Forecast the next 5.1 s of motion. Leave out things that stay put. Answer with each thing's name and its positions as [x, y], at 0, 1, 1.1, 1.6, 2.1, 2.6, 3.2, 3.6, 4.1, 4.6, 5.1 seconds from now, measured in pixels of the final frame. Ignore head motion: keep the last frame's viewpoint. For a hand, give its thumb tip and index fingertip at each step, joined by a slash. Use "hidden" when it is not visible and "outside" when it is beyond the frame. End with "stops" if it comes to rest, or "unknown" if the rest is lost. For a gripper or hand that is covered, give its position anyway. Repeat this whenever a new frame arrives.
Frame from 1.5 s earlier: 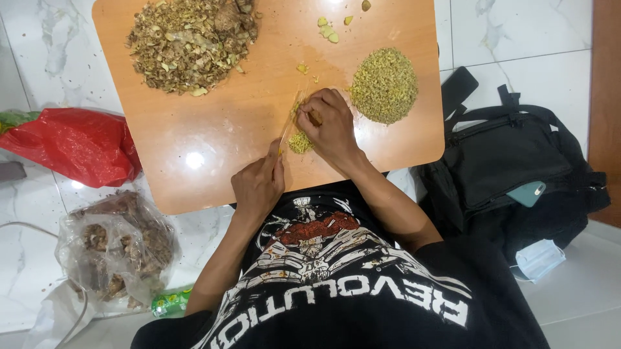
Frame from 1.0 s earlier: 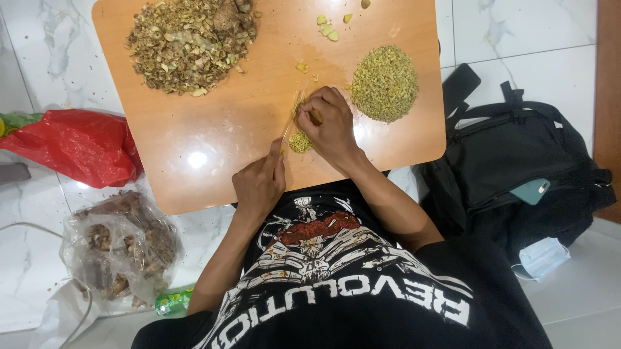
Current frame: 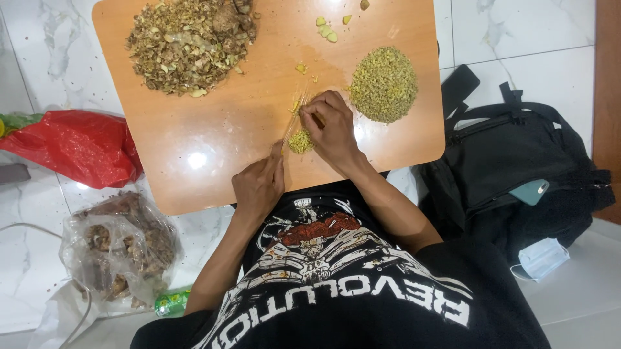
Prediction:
yellow-handled knife: [287, 134] [287, 134] [287, 134] [288, 135] [274, 137] [280, 143] [269, 157] [256, 132] [261, 134] [281, 143] [281, 132]
ginger slice: [332, 37] [332, 37] [332, 37] [332, 37] [332, 37] [332, 37] [332, 37] [329, 39] [320, 72] [312, 103] [300, 104]
left hand: [281, 157]/[283, 148] [280, 156]/[284, 142] [279, 157]/[282, 142] [281, 158]/[284, 141] [268, 159]/[270, 145] [272, 166]/[273, 153] [261, 182]/[261, 171] [255, 156]/[255, 144] [259, 154]/[255, 142] [263, 159]/[268, 152] [267, 163]/[272, 142]
right hand: [305, 112]/[303, 115] [305, 110]/[306, 115] [305, 111]/[305, 113] [307, 111]/[307, 113] [294, 112]/[293, 103] [308, 121]/[303, 106] [302, 132]/[297, 129] [336, 42]/[327, 38] [321, 64]/[309, 68] [320, 110]/[314, 101] [301, 112]/[299, 106]

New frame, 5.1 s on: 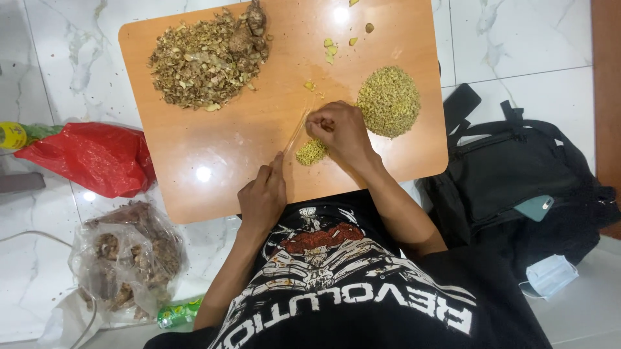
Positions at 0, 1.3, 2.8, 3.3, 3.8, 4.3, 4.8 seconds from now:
yellow-handled knife: [290, 144] [298, 145] [303, 143] [302, 143] [302, 147] [271, 158] [268, 142]
left hand: [275, 174]/[281, 154] [284, 170]/[293, 153] [290, 166]/[298, 149] [291, 166]/[298, 150] [292, 165]/[298, 153] [261, 180]/[259, 181] [261, 163]/[261, 147]
right hand: [309, 126]/[307, 121] [316, 128]/[311, 124] [317, 130]/[317, 126] [317, 129]/[318, 128] [318, 127]/[312, 123] stops

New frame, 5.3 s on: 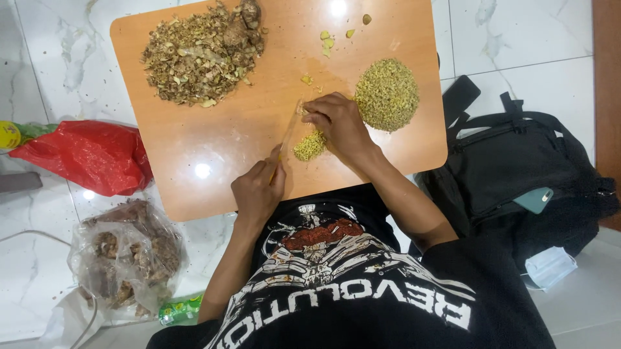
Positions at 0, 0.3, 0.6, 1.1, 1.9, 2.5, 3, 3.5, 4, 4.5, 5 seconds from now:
yellow-handled knife: [286, 140] [288, 141] [288, 141] [291, 139] [293, 139] [294, 140] [295, 140] [296, 141] [296, 139] [282, 137] [280, 151]
left hand: [276, 163]/[280, 148] [282, 162]/[285, 148] [282, 163]/[285, 147] [282, 163]/[288, 147] [283, 163]/[288, 148] [284, 162]/[290, 146] [285, 164]/[290, 149] [286, 164]/[291, 150] [287, 160]/[293, 146] [274, 158]/[277, 155] [257, 168]/[269, 155]
right hand: [304, 118]/[304, 110] [305, 117]/[305, 111] [305, 116]/[306, 114] [310, 116]/[307, 115] [311, 117]/[312, 116] [313, 119]/[312, 116] [316, 120]/[315, 117] [317, 119]/[315, 116] [314, 119]/[315, 118] [323, 115]/[315, 112] [316, 80]/[309, 71]

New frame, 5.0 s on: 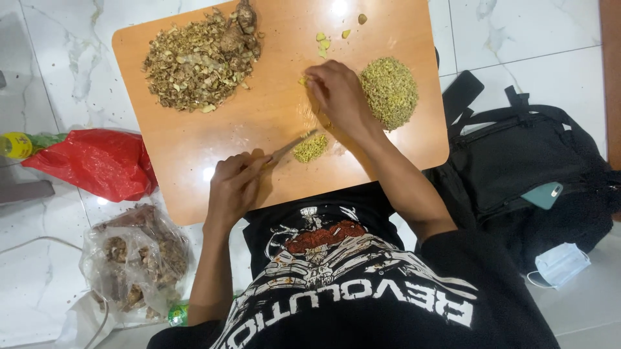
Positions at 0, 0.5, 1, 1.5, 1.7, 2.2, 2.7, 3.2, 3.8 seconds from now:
yellow-handled knife: [278, 154] [283, 139] [292, 136] [293, 139] [294, 133] [293, 131] [295, 132] [293, 134] [278, 137]
small yellow ginger slice: [303, 80] [297, 116] [298, 119] [300, 119] [300, 118] [299, 118] [301, 118] [298, 117] [288, 123]
left hand: [256, 171]/[268, 158] [273, 166]/[275, 150] [284, 163]/[286, 143] [283, 165]/[288, 148] [286, 156]/[291, 139] [286, 155]/[290, 140] [289, 157]/[293, 141] [288, 156]/[288, 140] [275, 159]/[275, 146]
right hand: [312, 83]/[305, 74] [298, 125]/[298, 123] [302, 124]/[301, 122] [303, 126]/[303, 122] [305, 126]/[303, 122] [304, 125]/[304, 123] [306, 124]/[305, 123] [305, 123]/[303, 123] [292, 129]/[292, 126]

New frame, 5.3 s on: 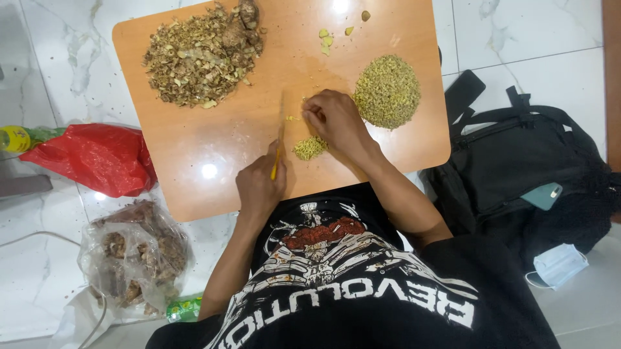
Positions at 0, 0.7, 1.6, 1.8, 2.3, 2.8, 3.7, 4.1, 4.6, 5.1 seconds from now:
yellow-handled knife: [279, 136] [286, 130] [291, 132] [293, 132] [295, 129] [290, 140] [279, 148] [249, 129] [293, 113] [275, 134]
left hand: [281, 160]/[279, 151] [285, 152]/[284, 141] [290, 154]/[292, 141] [290, 154]/[291, 141] [290, 157]/[288, 137] [288, 167]/[287, 146] [261, 161]/[274, 152] [235, 149]/[246, 137] [284, 129]/[290, 125] [253, 156]/[263, 139]
right hand: [307, 118]/[305, 113] [301, 121]/[300, 116] [304, 120]/[301, 118] [303, 120]/[302, 117] [304, 120]/[301, 113] [304, 117]/[301, 115] [298, 168]/[297, 146] [327, 132]/[322, 127] [370, 121]/[356, 105] [340, 130]/[334, 126]

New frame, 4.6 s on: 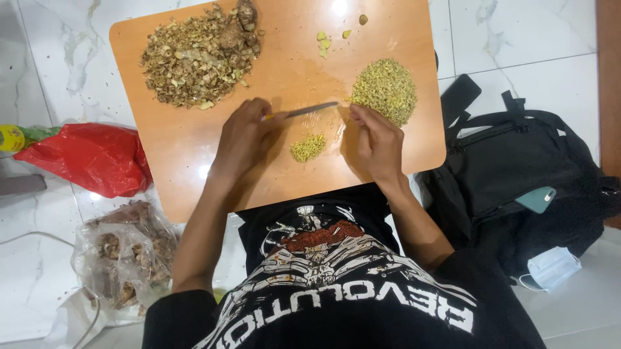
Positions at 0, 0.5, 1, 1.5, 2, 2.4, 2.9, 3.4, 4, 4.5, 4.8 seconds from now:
yellow-handled knife: [289, 114] [271, 135] [258, 155] [259, 148] [263, 142] [274, 135] [281, 131] [280, 135] [281, 133] stops
pale ginger slice: [324, 44] [324, 44] [324, 44] [315, 50] [294, 110] stops
left hand: [280, 130]/[286, 127] [248, 158]/[259, 141] [255, 170]/[254, 156] [255, 165]/[257, 156] [256, 165]/[258, 148] [263, 159]/[269, 139] [270, 157]/[276, 133] [266, 160]/[274, 139] [267, 156]/[277, 135] stops
right hand: [365, 124]/[351, 108] [335, 132]/[329, 128] [324, 92]/[314, 86] [301, 47]/[308, 57] [292, 116]/[286, 114] [295, 116]/[291, 114] [296, 118]/[293, 114] [296, 118]/[295, 115] stops

